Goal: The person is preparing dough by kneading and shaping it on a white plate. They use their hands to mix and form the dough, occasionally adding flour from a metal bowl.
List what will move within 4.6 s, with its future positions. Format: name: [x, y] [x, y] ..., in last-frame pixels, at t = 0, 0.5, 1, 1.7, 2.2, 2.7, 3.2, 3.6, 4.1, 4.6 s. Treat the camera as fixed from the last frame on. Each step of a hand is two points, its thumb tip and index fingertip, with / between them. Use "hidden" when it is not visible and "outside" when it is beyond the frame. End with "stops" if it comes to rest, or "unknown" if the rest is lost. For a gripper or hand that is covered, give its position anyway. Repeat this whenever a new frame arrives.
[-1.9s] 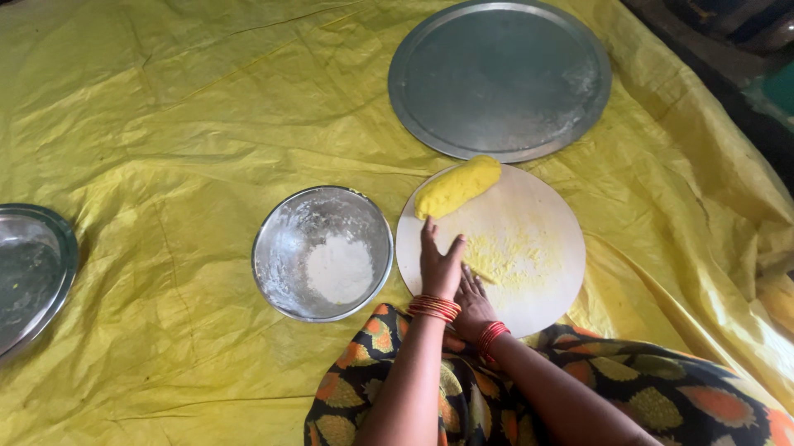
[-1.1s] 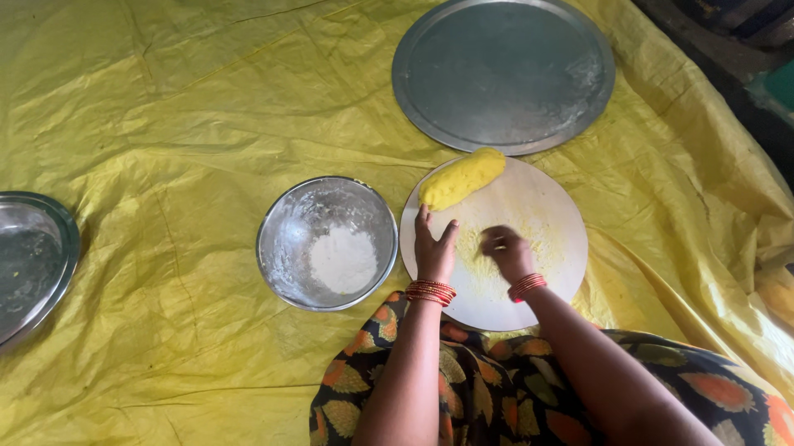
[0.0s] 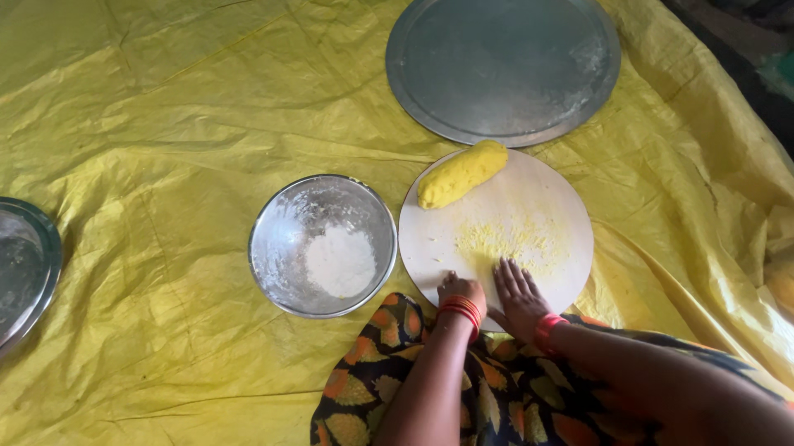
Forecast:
small thin strip of yellow dough: hidden hidden hidden hidden hidden [506, 265] [495, 253] [505, 252] [521, 222] [437, 249]
left hand: [479, 300]/[465, 288] [474, 342]/[454, 278] [469, 304]/[456, 274] [468, 314]/[462, 300] [470, 313]/[460, 299] [473, 317]/[462, 296] [475, 319]/[460, 289] [474, 312]/[460, 288] stops
right hand: [484, 306]/[498, 264] [495, 189]/[521, 159] [466, 287]/[486, 253] [509, 218]/[544, 194] [495, 219]/[523, 194] [510, 214]/[529, 193] [511, 276]/[503, 250] [513, 236]/[517, 226] [517, 216]/[516, 212] [442, 248]/[443, 246]

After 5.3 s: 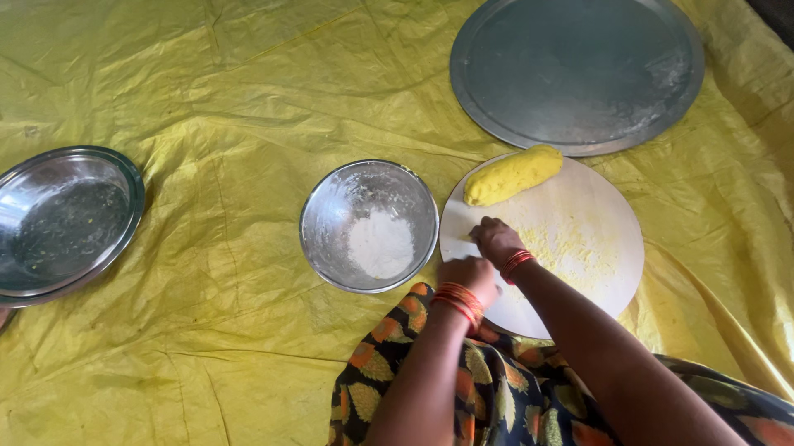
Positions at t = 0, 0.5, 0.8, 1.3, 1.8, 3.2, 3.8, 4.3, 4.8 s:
small thin strip of yellow dough: [473, 237] [495, 236] [510, 235] [543, 203] [562, 196] stops
left hand: [499, 289]/[480, 286] [459, 227]/[433, 207] [470, 227]/[443, 207] [474, 228]/[448, 208] [492, 281]/[484, 261] [284, 222]/[275, 217] [501, 264]/[490, 253] [502, 283]/[490, 271] [498, 289]/[489, 274]
right hand: [477, 234]/[478, 234] [480, 249]/[480, 247] [516, 232]/[517, 232] [547, 205]/[541, 202] [517, 283]/[530, 255] [453, 237]/[449, 231] [518, 289]/[525, 265] [507, 265]/[528, 237] [512, 297]/[523, 269]

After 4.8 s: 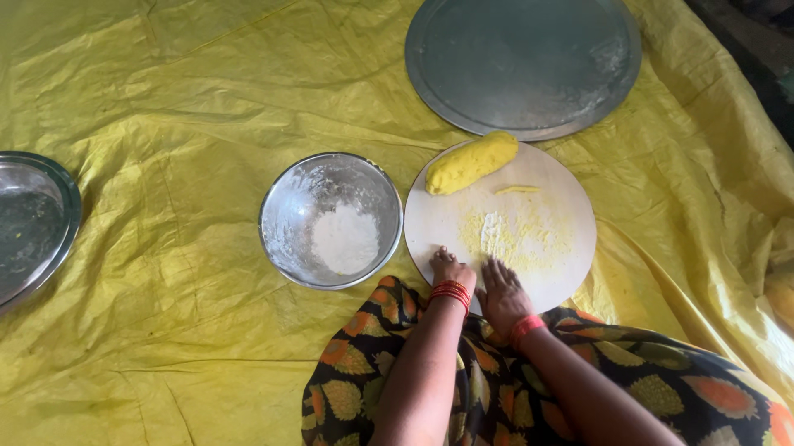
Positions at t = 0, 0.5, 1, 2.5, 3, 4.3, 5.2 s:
right hand: [477, 289]/[487, 261] [477, 236]/[499, 208] [477, 285]/[493, 257] [471, 275]/[480, 244] [467, 246]/[479, 218] [468, 277]/[480, 250] [466, 256]/[481, 227]

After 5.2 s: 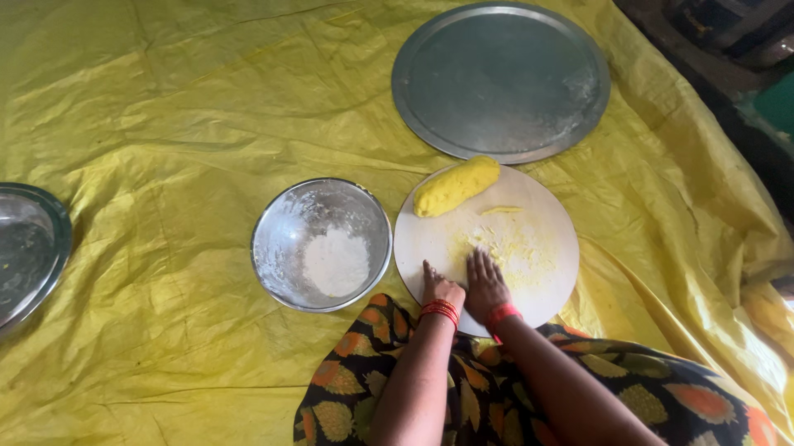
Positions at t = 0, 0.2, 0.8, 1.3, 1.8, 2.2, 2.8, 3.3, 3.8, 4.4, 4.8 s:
left hand: [452, 298]/[448, 288] [454, 296]/[446, 284] [450, 294]/[444, 299] [448, 292]/[441, 297] [453, 293]/[441, 293] [450, 295]/[442, 295] [455, 295]/[449, 289] [473, 280]/[466, 282] [486, 274]/[482, 281] [455, 291]/[450, 288] [449, 288]/[445, 286]
right hand: [457, 281]/[471, 251] [465, 306]/[481, 278] [464, 264]/[488, 236] [477, 265]/[495, 242] [469, 286]/[494, 253] [475, 287]/[497, 256] [466, 286]/[486, 255] [410, 243]/[411, 238] [363, 270]/[362, 273] [505, 254]/[505, 249] [489, 234]/[483, 234]

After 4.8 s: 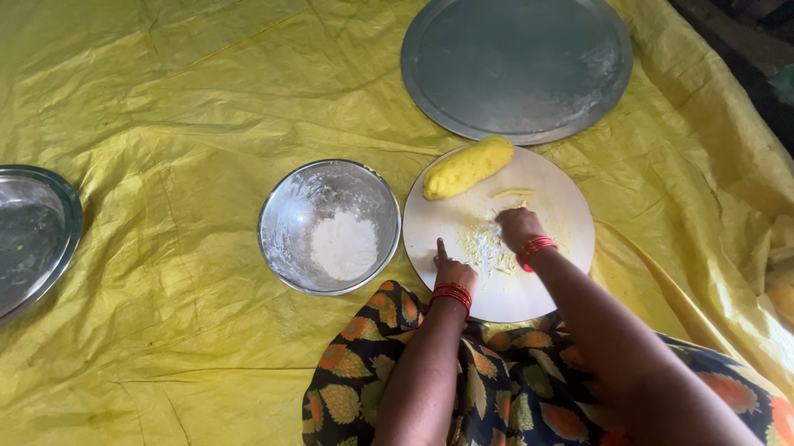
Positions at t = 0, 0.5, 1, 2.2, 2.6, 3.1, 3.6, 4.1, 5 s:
right hand: [502, 223]/[495, 222] [499, 279]/[511, 252] [494, 262]/[516, 233] [496, 259]/[517, 228] [485, 298]/[501, 266] [488, 247]/[510, 216] [484, 290]/[500, 260] [486, 282]/[514, 241] [473, 290]/[491, 255]

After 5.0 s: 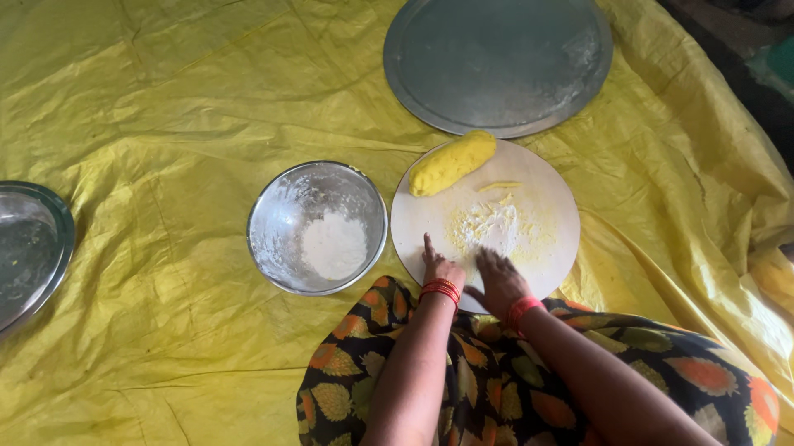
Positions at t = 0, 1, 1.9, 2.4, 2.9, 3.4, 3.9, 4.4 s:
left hand: [454, 277]/[446, 279] [465, 279]/[451, 277] [454, 277]/[450, 272] [452, 271]/[449, 274] [452, 269]/[448, 272] [455, 268]/[445, 273] [453, 275]/[448, 272] [454, 298]/[447, 263]
right hand: [461, 286]/[478, 251] [470, 280]/[482, 249] [487, 285]/[501, 255] [501, 239]/[515, 211] [489, 292]/[507, 260] [488, 274]/[514, 235] [487, 281]/[504, 248] [498, 288]/[513, 257]

